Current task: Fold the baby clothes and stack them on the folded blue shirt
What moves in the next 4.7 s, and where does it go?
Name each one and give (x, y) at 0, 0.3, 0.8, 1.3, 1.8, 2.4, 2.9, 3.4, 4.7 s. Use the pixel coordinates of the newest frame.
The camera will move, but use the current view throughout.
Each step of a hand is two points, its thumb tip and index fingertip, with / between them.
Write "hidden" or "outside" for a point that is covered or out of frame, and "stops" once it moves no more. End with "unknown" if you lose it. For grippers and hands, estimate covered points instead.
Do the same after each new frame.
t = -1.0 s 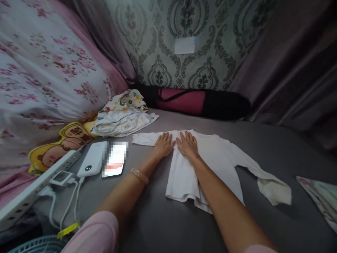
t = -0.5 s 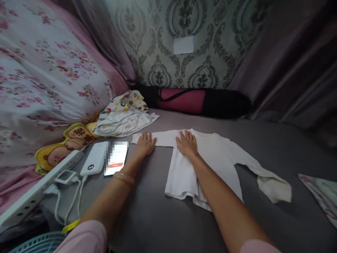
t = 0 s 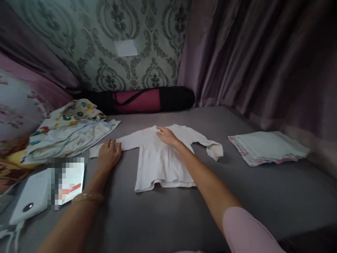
left hand: (121, 145)/(119, 141) (123, 146)/(121, 144) (122, 146)/(121, 144) (123, 143)/(121, 146) (184, 131)/(185, 129) (201, 142)/(195, 131) unknown
right hand: (157, 132)/(156, 127) (204, 137)/(204, 132) (224, 137)/(218, 128) (231, 144)/(224, 141) (226, 144)/(223, 142) (229, 134)/(225, 134) (226, 137)/(222, 134) (206, 140)/(207, 135) (200, 179)/(197, 174)

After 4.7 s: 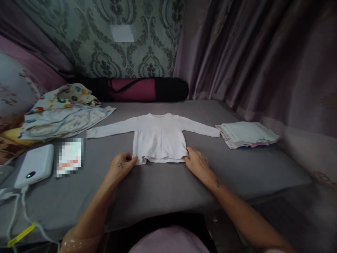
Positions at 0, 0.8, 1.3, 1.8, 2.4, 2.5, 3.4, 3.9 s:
left hand: (137, 156)/(133, 162) (130, 161)/(131, 161) (136, 133)/(132, 138) (135, 130)/(133, 132) (135, 131)/(134, 134) (134, 130)/(132, 135) (135, 128)/(132, 128) (134, 130)/(132, 131)
right hand: (187, 156)/(185, 153) (195, 162)/(186, 165) (190, 132)/(186, 131) (187, 129)/(184, 129) (189, 128)/(185, 128) (190, 126)/(187, 126) (184, 128)/(184, 129) (184, 129)/(185, 129)

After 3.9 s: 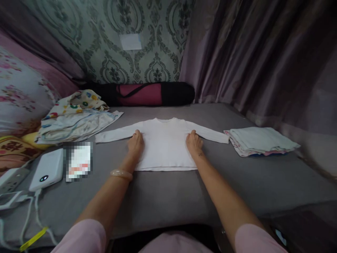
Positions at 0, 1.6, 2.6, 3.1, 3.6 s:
left hand: (141, 136)/(139, 135) (150, 151)/(149, 147) (162, 166)/(163, 156) (150, 164)/(149, 153) (140, 160)/(143, 156)
right hand: (190, 135)/(192, 134) (185, 153)/(181, 152) (170, 179)/(163, 168) (185, 164)/(182, 154) (209, 165)/(200, 162)

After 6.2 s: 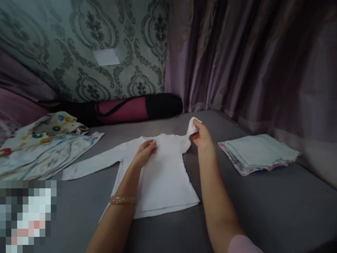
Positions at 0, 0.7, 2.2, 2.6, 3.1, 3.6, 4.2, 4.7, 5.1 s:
left hand: (157, 140)/(156, 141) (147, 141)/(147, 141) (140, 146)/(139, 146) (136, 146)/(136, 145) (135, 146)/(136, 145) (143, 150)/(145, 146) (114, 138)/(116, 138) (95, 147)/(97, 148) (95, 152)/(92, 153)

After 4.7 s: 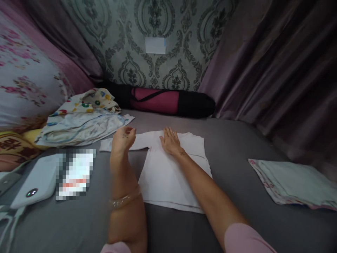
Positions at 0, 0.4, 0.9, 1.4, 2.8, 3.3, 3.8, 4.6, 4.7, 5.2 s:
left hand: (135, 129)/(134, 130) (130, 133)/(126, 134) (143, 132)/(140, 133) (120, 141)/(113, 141) (112, 139)/(105, 130) (116, 131)/(112, 127) (154, 116)/(151, 113) (158, 135)/(158, 131) (158, 142)/(160, 135) (163, 147)/(162, 141)
right hand: (162, 137)/(165, 130) (160, 138)/(164, 132) (181, 139)/(188, 134) (194, 141)/(199, 136) (146, 138)/(152, 132) (162, 135)/(160, 132) (199, 145)/(191, 143) (195, 146)/(194, 138) (193, 150)/(194, 139) (196, 149)/(196, 136)

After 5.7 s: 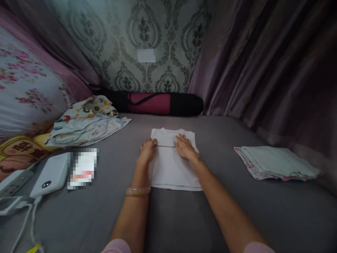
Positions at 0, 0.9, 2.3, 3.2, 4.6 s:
left hand: (155, 145)/(157, 141) (150, 146)/(149, 145) (158, 146)/(157, 141) (162, 140)/(160, 137) (164, 161)/(163, 150)
right hand: (175, 143)/(174, 137) (157, 130)/(156, 132) (166, 139)/(169, 134) (181, 141)/(183, 136) (186, 161)/(184, 151)

